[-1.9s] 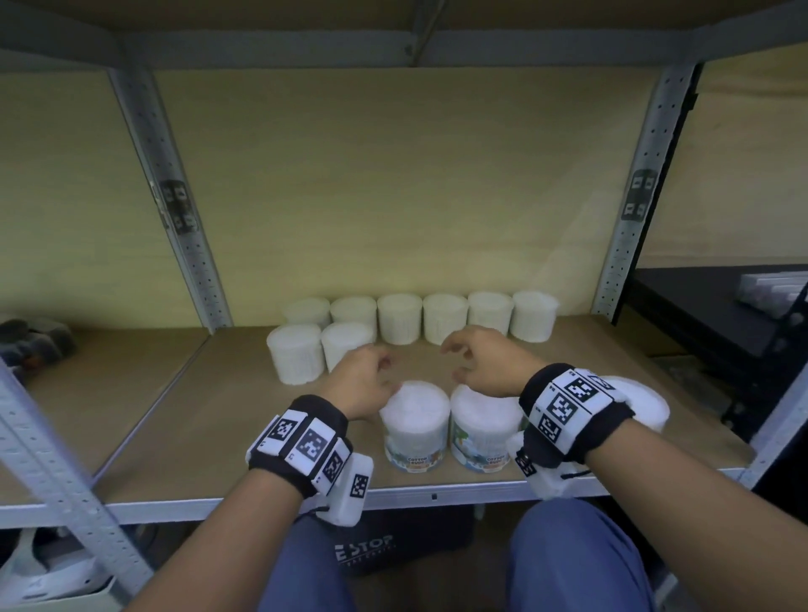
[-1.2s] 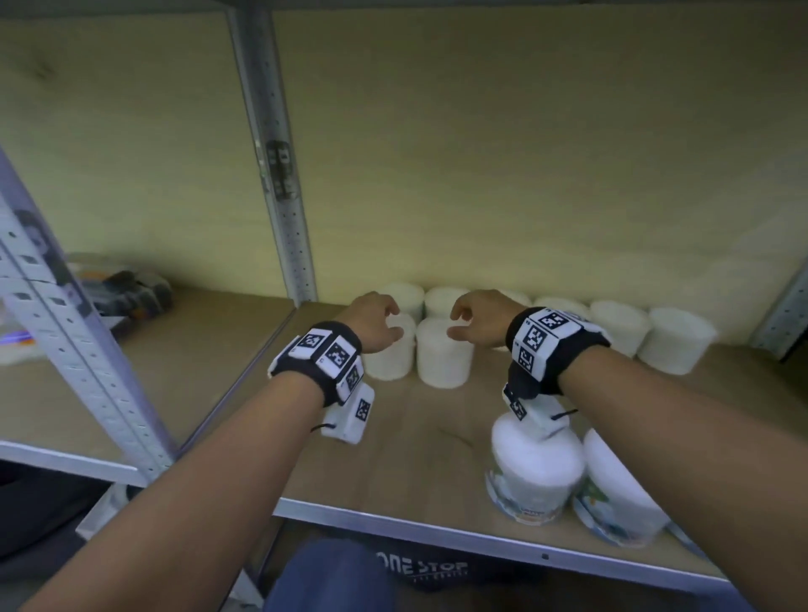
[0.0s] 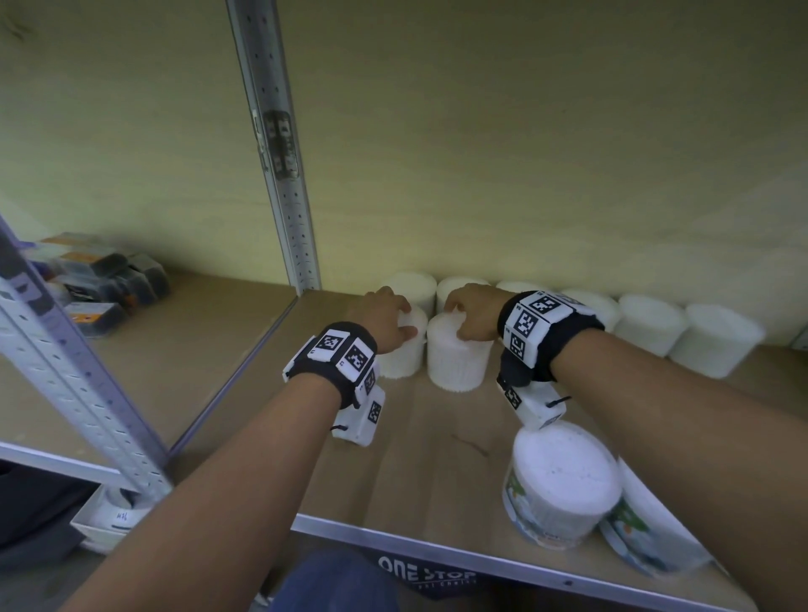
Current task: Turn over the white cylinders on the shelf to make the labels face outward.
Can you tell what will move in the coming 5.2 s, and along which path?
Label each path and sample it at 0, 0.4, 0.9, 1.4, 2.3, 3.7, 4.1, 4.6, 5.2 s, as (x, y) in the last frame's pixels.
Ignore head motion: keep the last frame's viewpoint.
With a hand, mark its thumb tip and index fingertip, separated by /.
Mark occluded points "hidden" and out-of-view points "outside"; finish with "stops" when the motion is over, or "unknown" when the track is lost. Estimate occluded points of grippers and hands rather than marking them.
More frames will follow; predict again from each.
left hand: (415, 329)/(408, 307) (415, 329)/(407, 308) (415, 329)/(408, 307) (415, 329)/(408, 307) (415, 329)/(408, 307) (396, 333)/(414, 311) (412, 318)/(397, 302) (406, 331)/(411, 306) (415, 325)/(396, 307)
right hand: (461, 328)/(451, 308) (444, 335)/(463, 309) (453, 330)/(454, 302) (459, 343)/(452, 309) (444, 337)/(460, 311) (457, 343)/(456, 311) (444, 354)/(452, 310) (451, 367)/(440, 314) (455, 343)/(454, 312)

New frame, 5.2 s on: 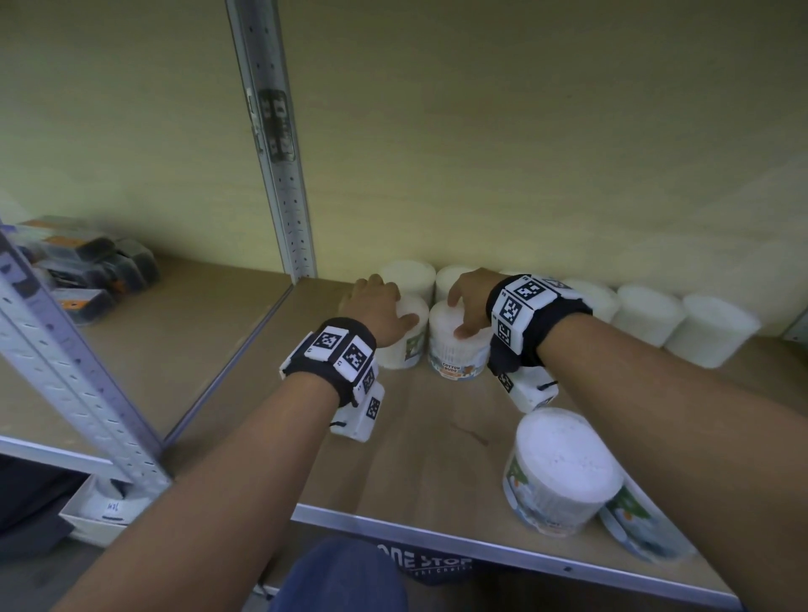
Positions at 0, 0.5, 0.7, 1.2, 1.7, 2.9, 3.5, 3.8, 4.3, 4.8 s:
white cylindrical tub with label: (403, 337) (399, 335) (402, 336) (402, 337) (399, 336) (359, 425) (374, 451) (382, 419) stops
white cylindrical tub with label: (458, 341) (459, 340) (459, 341) (459, 340) (459, 340) (439, 439) (463, 464) (477, 476) (477, 476) hidden
left hand: (415, 313)/(395, 295) (383, 316)/(413, 299) (410, 305)/(405, 288) (412, 319)/(408, 294) (402, 320)/(411, 295) (357, 417)/(383, 383) (380, 431)/(404, 386) (456, 377)/(477, 339) (688, 324)/(678, 300) (684, 304)/(668, 282)
right hand: (456, 332)/(454, 301) (456, 331)/(453, 300) (455, 331)/(453, 300) (455, 332)/(453, 301) (456, 334)/(455, 304) (437, 432)/(431, 379) (462, 455)/(450, 396) (569, 378)/(559, 347) outside (783, 321)/(780, 309)

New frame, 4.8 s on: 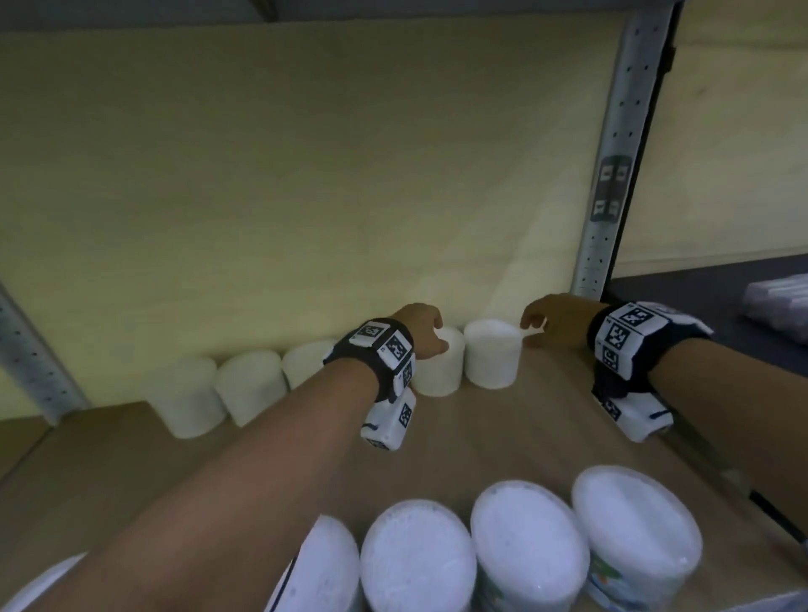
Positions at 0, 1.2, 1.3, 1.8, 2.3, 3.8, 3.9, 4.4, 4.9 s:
right hand: (520, 338)/(524, 324) (505, 347)/(497, 331) (511, 347)/(497, 332) (476, 335)/(498, 320) (500, 342)/(482, 321) (488, 347)/(481, 321) (500, 346)/(477, 325) (474, 341)/(489, 317) (494, 347)/(477, 322)

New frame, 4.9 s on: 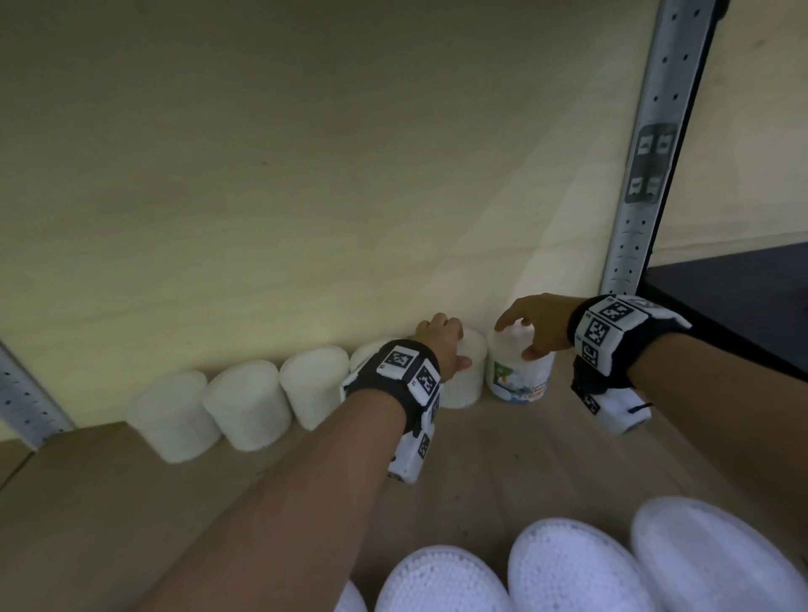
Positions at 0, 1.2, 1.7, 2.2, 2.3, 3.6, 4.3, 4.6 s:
white cylindrical tub with label: (519, 365) (522, 365) (524, 365) (523, 365) (524, 365) (560, 406) (634, 492) (638, 497)
white cylindrical tub with label: (462, 372) (460, 375) (460, 371) (462, 370) (463, 369) (484, 411) (530, 472) (540, 477)
left hand: (469, 358)/(458, 334) (480, 353)/(453, 330) (456, 352)/(473, 333) (478, 352)/(458, 330) (471, 354)/(461, 328) (499, 395)/(478, 367) (541, 482)/(516, 435) (553, 498)/(518, 455)
right hand: (519, 352)/(497, 323) (518, 353)/(497, 325) (520, 351)/(499, 324) (518, 352)/(497, 325) (519, 351)/(497, 324) (556, 393)/(534, 352) (625, 477)/(579, 413) (627, 484)/(587, 421)

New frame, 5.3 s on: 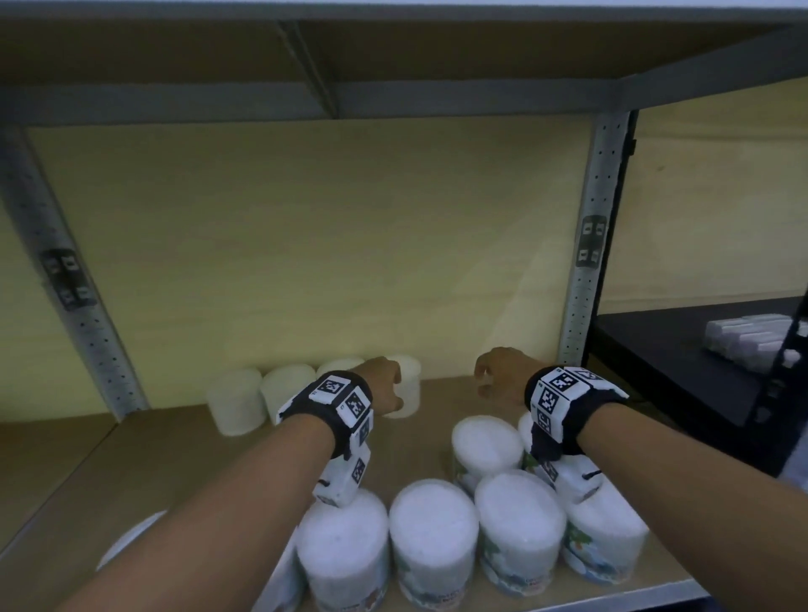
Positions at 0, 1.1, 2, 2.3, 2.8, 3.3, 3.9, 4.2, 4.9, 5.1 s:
white cylindrical tub with label: (340, 368) (345, 390) stops
left hand: (402, 398)/(398, 372) (352, 379)/(345, 361) (352, 377)/(346, 360) (353, 376)/(347, 359) (353, 377)/(347, 360) (353, 377)/(347, 360) (353, 377)/(348, 360) (353, 377)/(347, 360) (331, 375)/(358, 368) (358, 370)/(351, 358)
right hand: (481, 386)/(482, 375) (381, 371)/(391, 353) (380, 369)/(388, 348) (382, 374)/(392, 351) (394, 372)/(387, 357) (389, 376)/(386, 355) stops

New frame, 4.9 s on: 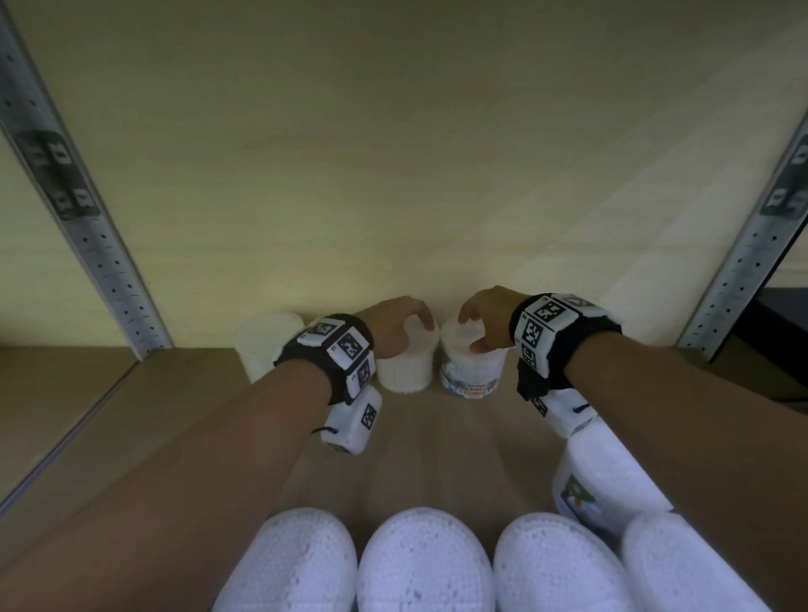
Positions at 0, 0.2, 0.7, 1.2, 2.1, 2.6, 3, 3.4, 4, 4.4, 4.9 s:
white cylindrical tub with label: (472, 358) (473, 358) (472, 359) (473, 359) (472, 359) (473, 358) (475, 364) (481, 405) (499, 458) (513, 477) (512, 480)
white cylindrical tub with label: (408, 356) (410, 355) (411, 355) (411, 353) (412, 353) (409, 353) (408, 359) (407, 403) (415, 458) (428, 472) (415, 470)
left hand: (392, 335)/(425, 328) (425, 331)/(416, 314) (407, 335)/(429, 320) (433, 332)/(410, 312) (430, 333)/(407, 312) (418, 341)/(415, 316) (418, 351)/(416, 326) (420, 394)/(420, 357) (423, 460)/(427, 408) (429, 491)/(432, 433) (394, 440)/(388, 391)
right hand: (466, 345)/(462, 316) (464, 342)/(461, 313) (466, 344)/(461, 315) (466, 346)/(462, 316) (464, 343)/(460, 312) (466, 344)/(460, 312) (469, 349)/(461, 315) (477, 390)/(469, 349) (510, 473)/(474, 400) (517, 491)/(496, 422) (471, 432)/(471, 399)

